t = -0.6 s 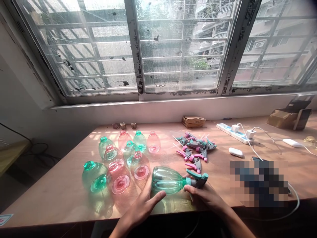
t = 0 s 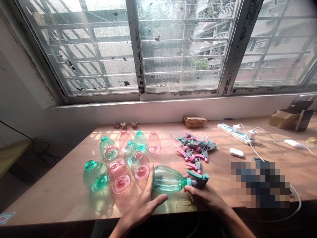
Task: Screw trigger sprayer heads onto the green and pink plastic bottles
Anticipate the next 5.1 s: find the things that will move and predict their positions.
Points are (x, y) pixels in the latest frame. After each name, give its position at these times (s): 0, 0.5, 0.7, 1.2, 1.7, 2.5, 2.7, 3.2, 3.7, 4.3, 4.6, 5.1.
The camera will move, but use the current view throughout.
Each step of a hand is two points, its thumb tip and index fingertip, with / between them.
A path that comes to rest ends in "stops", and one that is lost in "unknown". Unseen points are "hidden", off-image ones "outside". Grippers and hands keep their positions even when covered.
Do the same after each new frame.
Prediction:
teal and grey sprayer head: (199, 181) (199, 180) (198, 178) (200, 178) (201, 176) (204, 174) (203, 174) (202, 176) (201, 179) (200, 179) (200, 180) (199, 185)
left hand: (165, 192)/(154, 167) (164, 193)/(154, 165) (165, 194)/(154, 165) (166, 195)/(156, 167) (164, 192)/(156, 168) (162, 188)/(160, 170) (163, 189)/(158, 169) (161, 184)/(162, 181) (160, 182)/(162, 179) (161, 183)/(161, 176) (161, 183)/(161, 175) (157, 180)/(160, 175)
right hand: (186, 186)/(184, 178) (186, 185)/(184, 177) (186, 183)/(185, 180) (186, 184)/(186, 180) (187, 180)/(188, 180) (191, 174)/(191, 175) (190, 175)/(190, 176) (188, 179)/(191, 180) (187, 184)/(188, 180) (187, 183)/(188, 179) (187, 183)/(189, 179) (184, 189)/(186, 180)

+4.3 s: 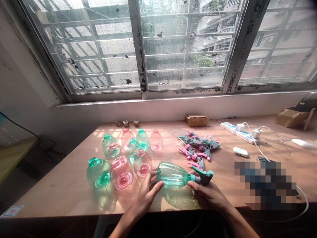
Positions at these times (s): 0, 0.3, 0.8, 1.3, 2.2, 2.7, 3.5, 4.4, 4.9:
green plastic bottle: (173, 175) (173, 173) (171, 177) (174, 177) (172, 178) (171, 180) (171, 181) (212, 140) (197, 128)
teal and grey sprayer head: (203, 177) (202, 179) (201, 184) (204, 172) (203, 175) (203, 179) (198, 170) (238, 132) (200, 116)
left hand: (163, 181)/(163, 174) (163, 181)/(163, 173) (160, 177)/(162, 173) (167, 191)/(159, 164) (169, 195)/(158, 164) (168, 193)/(159, 166) (173, 199)/(162, 169) (171, 204)/(170, 174) (173, 207)/(173, 178)
right hand: (189, 181)/(190, 177) (189, 181)/(191, 178) (186, 187)/(188, 179) (194, 175)/(189, 175) (191, 178)/(189, 181) (190, 180)/(187, 179) (187, 176)/(190, 185) (224, 136)/(230, 136) (200, 118)/(203, 117)

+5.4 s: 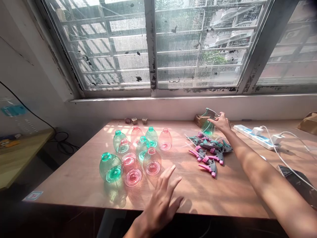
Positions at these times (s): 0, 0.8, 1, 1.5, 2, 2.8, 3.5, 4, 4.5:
pink plastic bottle: (153, 163) (160, 165) (162, 166) (166, 166) (168, 170) (179, 174) (181, 175) (183, 173) (184, 170)
pink and grey sprayer head: (212, 167) (205, 171) (197, 190) (198, 187) (257, 176) (226, 177) (217, 179) (220, 178) (219, 178)
left hand: (176, 195)/(180, 178) (165, 171)/(153, 155) (167, 171)/(151, 154) (169, 175)/(158, 158) (169, 178)/(164, 159) (173, 183)/(175, 165) (179, 190)/(171, 161) (175, 184)/(171, 162) (174, 181)/(171, 161)
right hand: (209, 118)/(218, 113) (201, 170)/(201, 160) (198, 176)/(199, 161) (196, 195)/(194, 186) (277, 170)/(247, 171) (237, 167)/(217, 169) (202, 179)/(200, 187) (204, 177)/(201, 184) (204, 177)/(201, 181)

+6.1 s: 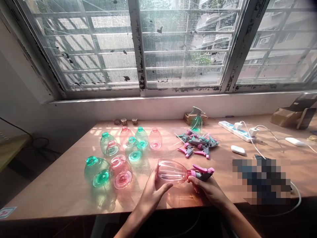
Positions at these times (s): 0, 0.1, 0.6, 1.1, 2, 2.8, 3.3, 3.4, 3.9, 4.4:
left hand: (171, 181)/(162, 160) (172, 183)/(162, 160) (171, 184)/(161, 160) (170, 183)/(161, 161) (172, 187)/(159, 160) (171, 186)/(160, 161) (171, 187)/(158, 160) (169, 184)/(161, 161) (170, 185)/(160, 161) (172, 189)/(158, 160)
right hand: (189, 176)/(190, 181) (190, 175)/(189, 178) (189, 177)/(190, 178) (189, 179)/(190, 183) (192, 174)/(190, 172) (190, 178)/(190, 185) (190, 177)/(190, 184) (190, 178)/(190, 186) (189, 179)/(191, 182) (189, 177)/(189, 181)

